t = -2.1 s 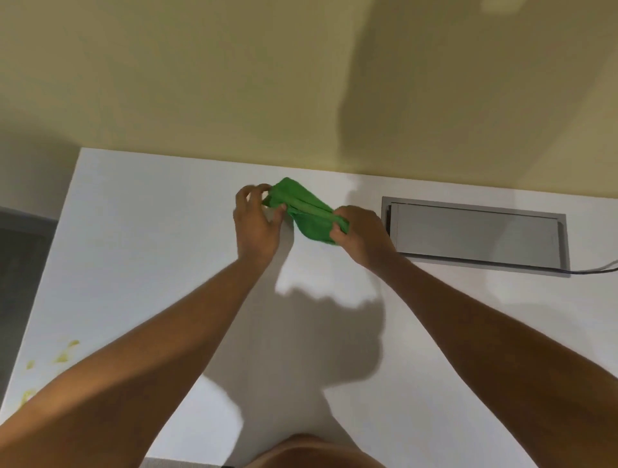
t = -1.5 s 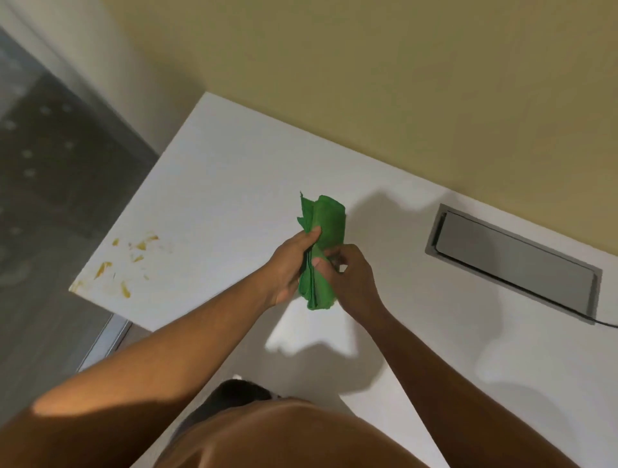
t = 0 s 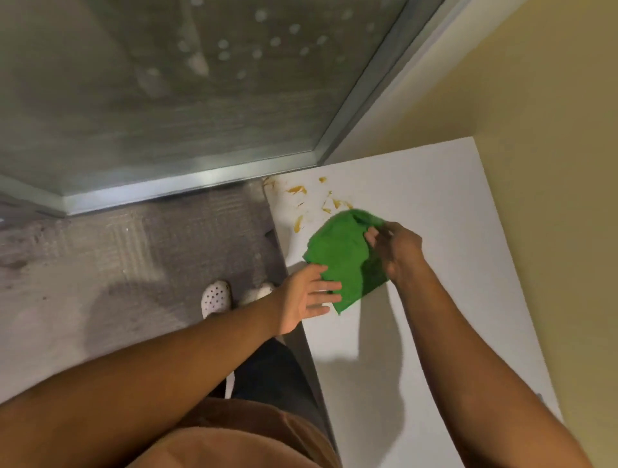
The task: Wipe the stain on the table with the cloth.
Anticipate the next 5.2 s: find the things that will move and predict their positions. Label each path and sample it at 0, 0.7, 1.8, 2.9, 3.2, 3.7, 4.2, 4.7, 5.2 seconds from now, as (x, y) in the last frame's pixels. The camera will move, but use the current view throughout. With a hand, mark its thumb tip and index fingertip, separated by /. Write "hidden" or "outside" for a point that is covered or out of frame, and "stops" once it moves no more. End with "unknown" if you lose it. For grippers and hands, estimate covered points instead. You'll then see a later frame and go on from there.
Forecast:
green cloth: (346, 257) (345, 214) (331, 196) (324, 239) (298, 225) (325, 235) (306, 236) (313, 199) (302, 206)
left hand: (325, 267)/(330, 272) (300, 265)/(288, 247) (314, 286)/(279, 257) (311, 284)/(273, 276) (313, 284)/(271, 278) (310, 284)/(269, 277) (310, 286)/(278, 271) (331, 300)/(311, 270) (336, 299)/(308, 270)
right hand: (381, 229)/(381, 231) (311, 193)/(335, 165) (306, 177)/(313, 151) (301, 245)/(293, 215) (265, 232)/(260, 192) (305, 240)/(294, 211) (278, 240)/(276, 204) (282, 188)/(283, 158) (262, 202)/(268, 163)

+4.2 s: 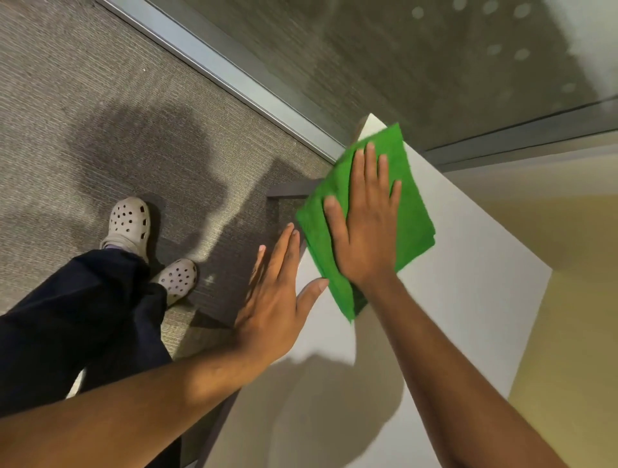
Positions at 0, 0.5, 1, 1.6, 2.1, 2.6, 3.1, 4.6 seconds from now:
green cloth: (367, 217) (401, 187) (386, 183) (403, 209) (361, 191) (364, 151) (366, 163) (343, 212)
left hand: (325, 277)/(295, 229) (329, 314)/(337, 260) (338, 318)/(337, 257) (333, 315)/(336, 257) (328, 321)/(342, 275) (329, 315)/(350, 264) (334, 328)/(352, 266) (307, 365)/(342, 317)
right hand: (333, 192)/(365, 154) (387, 142)/(410, 116) (354, 137)/(394, 104) (384, 182)/(400, 147) (329, 212)/(311, 185) (343, 124)/(356, 134) (348, 127)/(364, 123) (301, 223)/(299, 186)

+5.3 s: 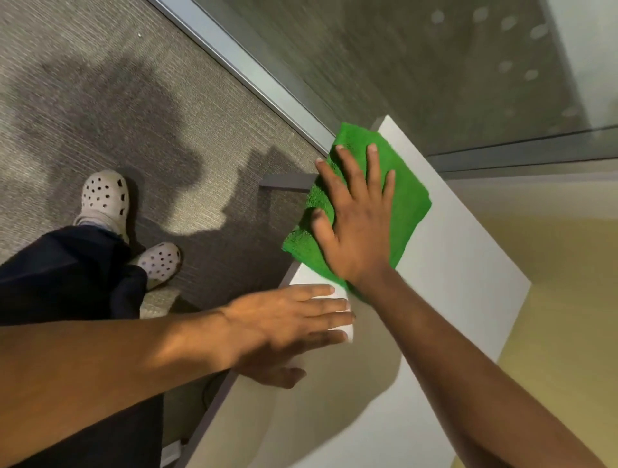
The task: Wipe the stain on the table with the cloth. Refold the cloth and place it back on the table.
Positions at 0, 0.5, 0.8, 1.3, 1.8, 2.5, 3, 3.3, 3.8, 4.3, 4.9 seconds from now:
green cloth: (357, 207) (418, 200) (392, 187) (388, 191) (360, 266) (351, 276) (515, 312) (412, 312) (403, 305) (396, 299) (420, 419)
left hand: (307, 366)/(346, 320) (306, 368)/(347, 322) (310, 366)/(349, 324) (306, 368)/(344, 325) (278, 390)/(292, 362) (380, 199)/(375, 196) (514, 232)/(540, 229) (370, 239)/(385, 244) (423, 240)/(440, 241) (405, 251)/(395, 241) (419, 417)/(433, 414)
right hand: (317, 210)/(323, 165) (422, 160)/(418, 178) (384, 142)/(405, 124) (352, 176)/(378, 137) (321, 250)/(347, 209) (407, 282)/(418, 264) (500, 375)/(528, 375) (358, 385)/(384, 376) (412, 352)/(415, 353) (356, 329)/(385, 309) (429, 454)/(447, 446)

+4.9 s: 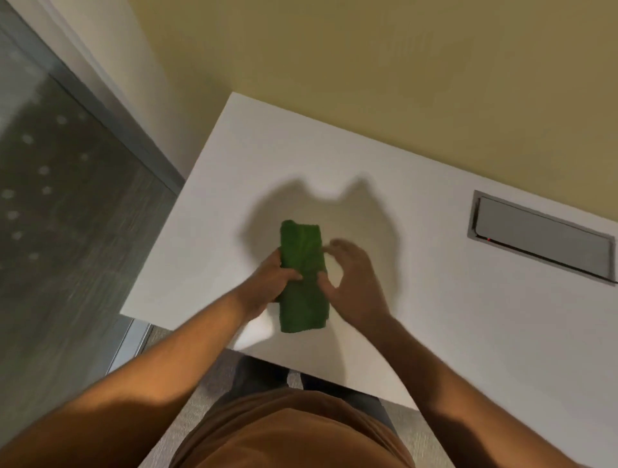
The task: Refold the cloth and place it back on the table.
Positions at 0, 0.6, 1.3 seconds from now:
green cloth: (303, 276) (419, 238) (441, 174)
left hand: (302, 277)/(308, 253) (389, 235)/(392, 225) (420, 190)/(419, 173)
right hand: (319, 273)/(322, 247) (457, 221)/(453, 226) (460, 197)/(462, 178)

